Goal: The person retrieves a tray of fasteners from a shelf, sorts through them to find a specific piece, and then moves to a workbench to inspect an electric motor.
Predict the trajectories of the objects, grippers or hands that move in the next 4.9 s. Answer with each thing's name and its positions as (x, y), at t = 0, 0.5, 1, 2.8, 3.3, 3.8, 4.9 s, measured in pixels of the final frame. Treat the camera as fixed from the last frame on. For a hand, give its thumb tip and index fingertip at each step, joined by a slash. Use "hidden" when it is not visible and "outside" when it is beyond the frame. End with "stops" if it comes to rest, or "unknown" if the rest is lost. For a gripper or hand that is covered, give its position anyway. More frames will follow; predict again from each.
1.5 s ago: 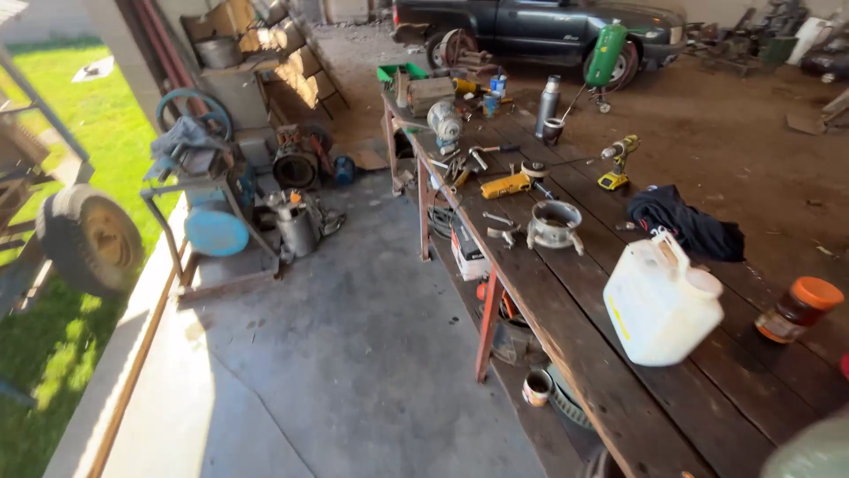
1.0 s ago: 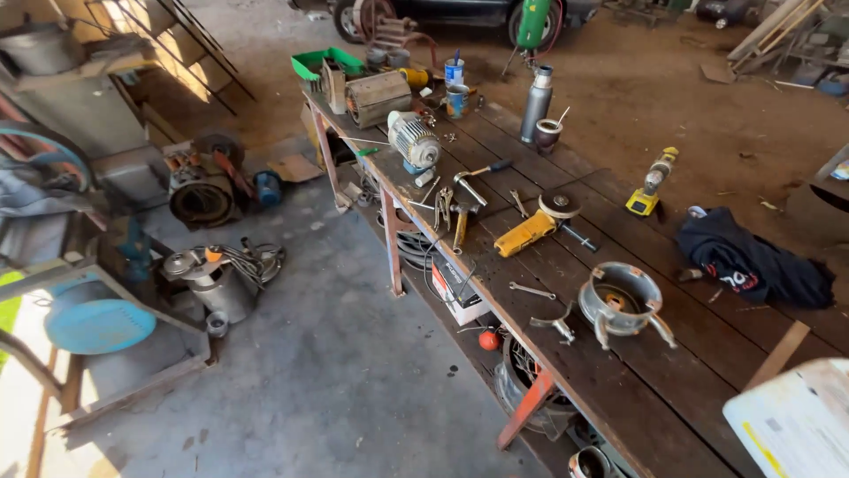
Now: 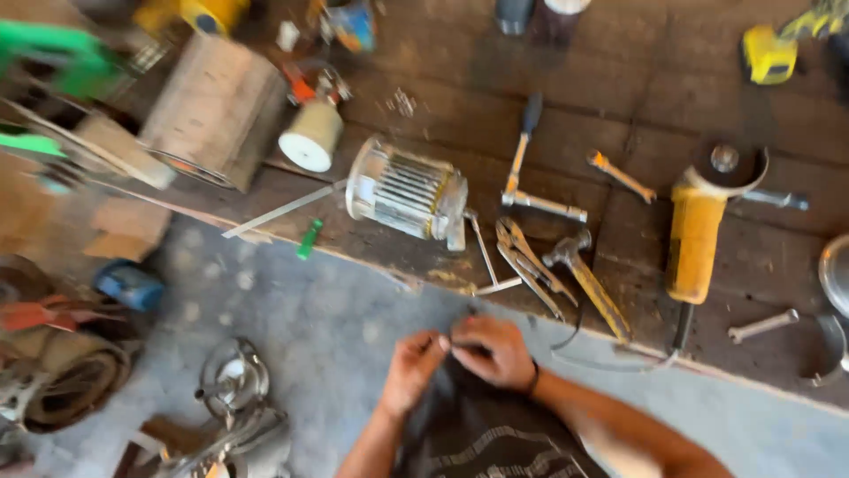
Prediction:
left hand: (449, 344)/(442, 360) (405, 248)/(414, 234) (402, 245)/(417, 227) unknown
right hand: (457, 352)/(455, 342) (452, 255)/(455, 248) (449, 244)/(453, 240) (459, 241)/(463, 235) (433, 261)/(443, 229) (436, 236)/(446, 240) (467, 235)/(448, 269)

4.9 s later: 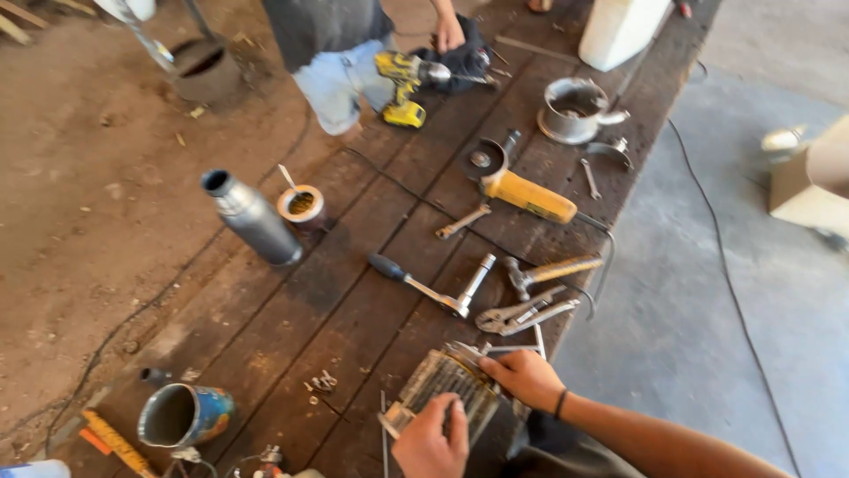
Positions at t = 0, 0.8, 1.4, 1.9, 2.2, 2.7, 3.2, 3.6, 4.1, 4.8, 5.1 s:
left hand: (457, 400)/(454, 397) (461, 405)/(460, 401) (461, 406)/(459, 405) (452, 394)/(450, 402) (446, 392)/(448, 397) (445, 391)/(444, 396) (442, 394)/(445, 400) (451, 396)/(456, 404) outside/(528, 477) (501, 453)/(508, 466) (499, 457)/(500, 456)
right hand: (481, 359)/(511, 389) (490, 366)/(502, 366) (509, 369)/(506, 366) (505, 370)/(501, 362) (505, 374)/(503, 369) (500, 379)/(496, 372) (501, 378)/(499, 366) (500, 375)/(502, 367) (537, 387)/(535, 376) (541, 367)/(535, 360) (557, 359)/(552, 356)

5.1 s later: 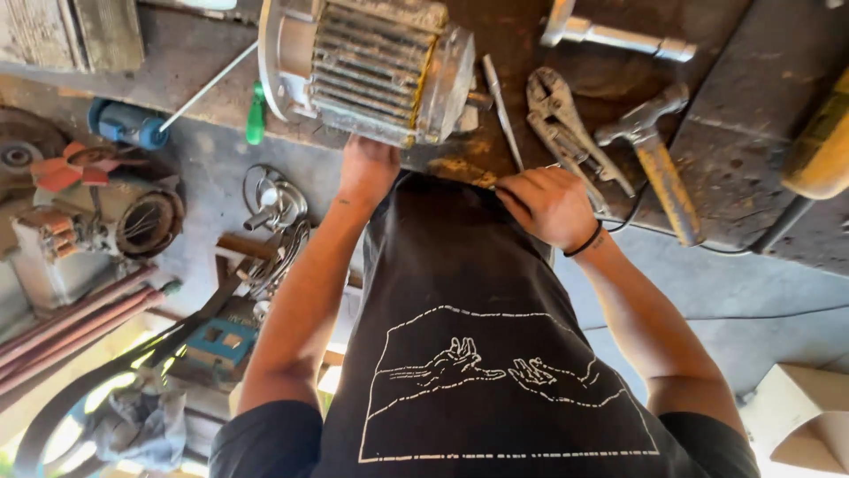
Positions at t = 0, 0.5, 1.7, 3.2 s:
left hand: (388, 141)/(390, 142) (384, 136)/(374, 142) (706, 313)/(696, 299) outside
right hand: (498, 193)/(501, 185) (519, 184)/(526, 178) (779, 417)/(784, 404) outside

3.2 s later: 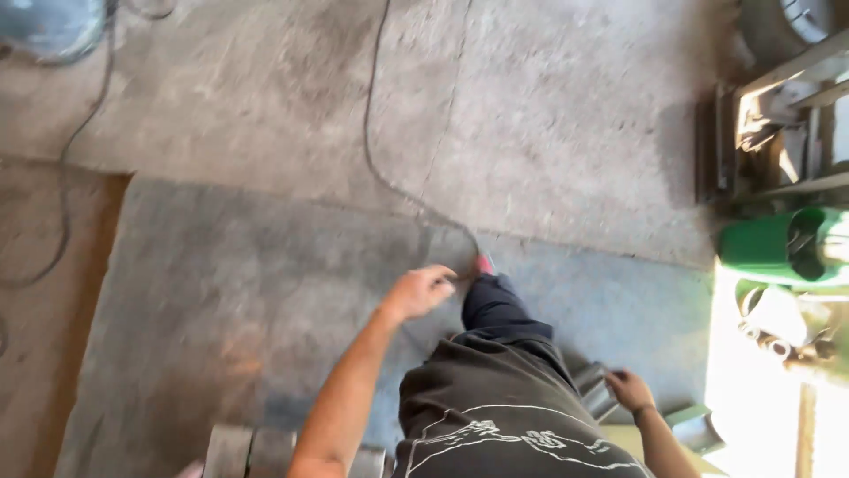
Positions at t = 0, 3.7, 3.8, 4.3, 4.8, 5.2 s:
right hand: (601, 373)/(605, 387) outside outside outside outside outside

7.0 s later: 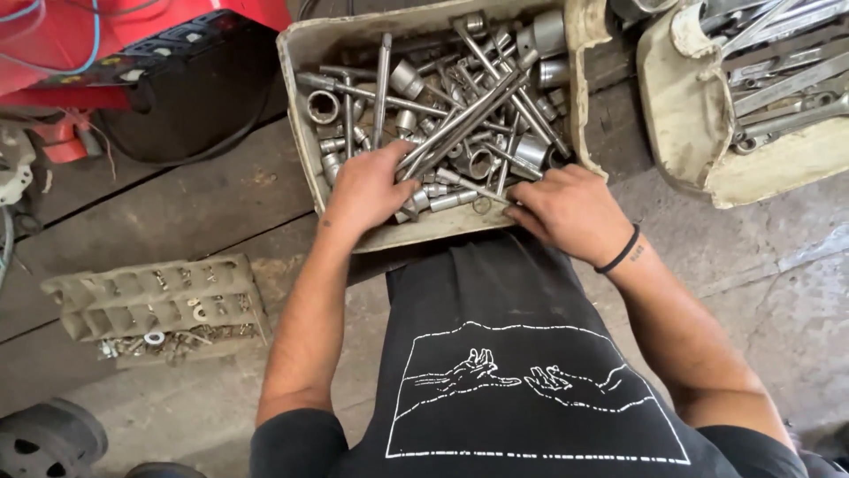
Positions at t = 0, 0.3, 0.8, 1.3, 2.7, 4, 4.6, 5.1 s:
steel T-handle socket wrench: (382, 90) (382, 90) (415, 75) (440, 124) (579, 66) outside outside outside
slim steel socket wrench: (478, 189) (471, 175) (504, 183) (504, 183) hidden hidden hidden hidden
left hand: (414, 187)/(413, 153) (405, 169)/(417, 133) (407, 121)/(424, 95) (456, 184)/(450, 122) (598, 139)/(576, 141) outside outside outside
right hand: (510, 206)/(526, 202) (510, 175)/(513, 174) (627, 260)/(626, 250) (706, 293)/(701, 277) (675, 270)/(667, 259) outside outside outside

